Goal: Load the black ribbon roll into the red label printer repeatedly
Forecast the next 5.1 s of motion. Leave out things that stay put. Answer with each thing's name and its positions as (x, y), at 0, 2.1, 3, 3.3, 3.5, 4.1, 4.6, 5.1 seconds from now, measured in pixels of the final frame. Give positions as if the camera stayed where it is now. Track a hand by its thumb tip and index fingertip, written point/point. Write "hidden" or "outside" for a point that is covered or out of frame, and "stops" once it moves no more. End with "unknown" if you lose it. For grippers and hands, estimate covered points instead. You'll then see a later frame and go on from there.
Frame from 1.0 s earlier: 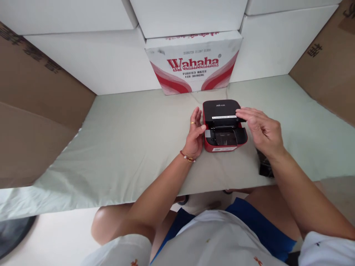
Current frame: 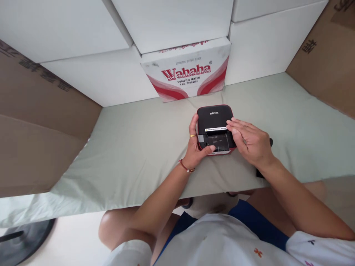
black ribbon roll: (219, 142) (219, 142) (254, 146) (240, 168) stops
black ribbon roll: (260, 171) (260, 171) (260, 171) (260, 171) (260, 159) (209, 164) (207, 131) (201, 139)
left hand: (216, 149)/(199, 115) (196, 127)/(196, 119) (197, 127)/(196, 122) (197, 127)/(196, 121) (197, 127)/(195, 122) (197, 128)/(196, 122) (197, 125)/(196, 121) (217, 150)/(211, 136)
right hand: (234, 130)/(222, 126) (217, 123)/(219, 126) (252, 132)/(251, 126) unknown

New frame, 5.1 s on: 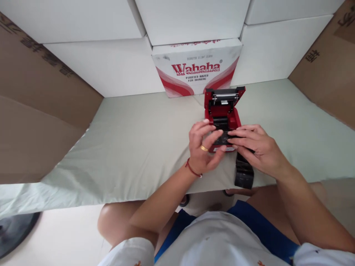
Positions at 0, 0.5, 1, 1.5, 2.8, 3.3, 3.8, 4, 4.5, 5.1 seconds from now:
black ribbon roll: (244, 171) (244, 171) (244, 171) (244, 171) (244, 171) (244, 171) (244, 171) (244, 171) (248, 163) (253, 160)
black ribbon roll: (221, 129) (221, 127) (227, 136) (227, 137) (223, 130) (222, 125) (277, 156) (279, 162) (261, 154) (261, 154)
left hand: (227, 145)/(221, 132) (232, 152)/(237, 145) (229, 151)/(242, 143) (227, 150)/(238, 144) (209, 132)/(204, 112) (209, 131)/(204, 112) (209, 131)/(205, 112) (209, 131)/(205, 113) (208, 129)/(205, 112) (206, 129)/(205, 113)
right hand: (236, 145)/(225, 145) (249, 97)/(246, 88) (245, 111)/(230, 116) (241, 124)/(228, 125) unknown

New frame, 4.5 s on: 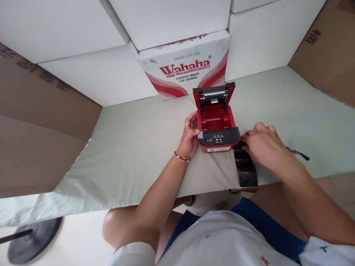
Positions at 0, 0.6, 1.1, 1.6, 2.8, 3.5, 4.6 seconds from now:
black ribbon roll: (245, 162) (240, 163) (215, 136) (212, 130) (217, 137) (217, 137) hidden
left hand: (200, 130)/(197, 113) (199, 130)/(197, 114) (200, 130)/(198, 114) (213, 147)/(217, 141) (199, 137)/(201, 121) (200, 132)/(188, 108) (199, 123)/(197, 117)
right hand: (246, 143)/(244, 148) (242, 148)/(232, 138) (217, 120)/(217, 120) (214, 111)/(215, 115) (238, 123)/(224, 124) (236, 145)/(224, 142) unknown

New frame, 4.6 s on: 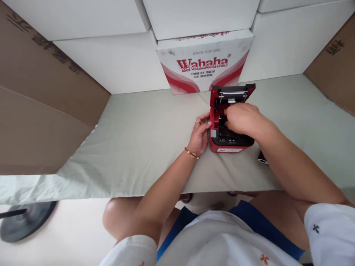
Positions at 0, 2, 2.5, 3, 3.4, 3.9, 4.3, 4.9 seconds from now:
black ribbon roll: (262, 157) hidden hidden (229, 126) (226, 126) (227, 127) (229, 127) (235, 136)
left hand: (212, 121)/(209, 115) (210, 124)/(208, 117) (210, 124)/(208, 117) (210, 125)/(208, 117) (210, 124)/(208, 117) (233, 147)/(233, 142) (232, 147)/(237, 142) (230, 148)/(239, 143)

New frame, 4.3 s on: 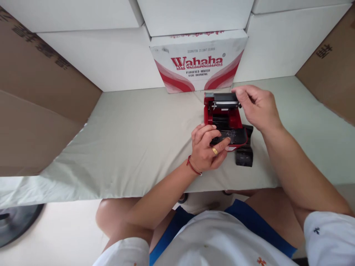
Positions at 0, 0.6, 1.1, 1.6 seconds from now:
black ribbon roll: (222, 126) (228, 136) stops
left hand: (225, 147)/(230, 142) (223, 148)/(232, 142) (204, 131)/(200, 114) (207, 130)/(194, 103)
right hand: (235, 90)/(227, 93) (244, 125)/(227, 122) (241, 136)/(227, 129) (247, 147)/(231, 143)

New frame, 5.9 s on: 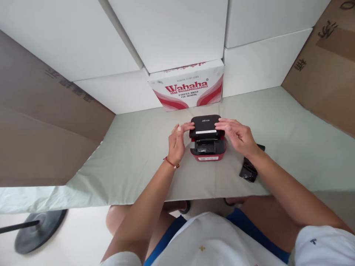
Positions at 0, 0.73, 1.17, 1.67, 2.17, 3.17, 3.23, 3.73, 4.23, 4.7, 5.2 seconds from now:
black ribbon roll: (206, 147) (206, 147) (206, 147) (206, 147) (206, 139) (208, 143) (209, 143) (208, 139) (239, 157) (229, 169) (229, 169)
black ribbon roll: (251, 166) (251, 166) (251, 166) (251, 166) (251, 166) (251, 166) (251, 166) (251, 166) (251, 166) (256, 151) (238, 146)
left hand: (179, 126)/(195, 128) (194, 147)/(194, 136) (194, 143)/(188, 123) (194, 145)/(190, 127) (194, 145)/(191, 128) (194, 144)/(195, 128) stops
right hand: (225, 127)/(214, 129) (222, 153)/(211, 149) (222, 158)/(214, 157) (228, 146)/(220, 155) (207, 134)/(208, 136) (215, 138)/(215, 135) (215, 139)/(213, 135) (210, 137)/(208, 133) (248, 144)/(244, 144) (259, 149)/(257, 142) unknown

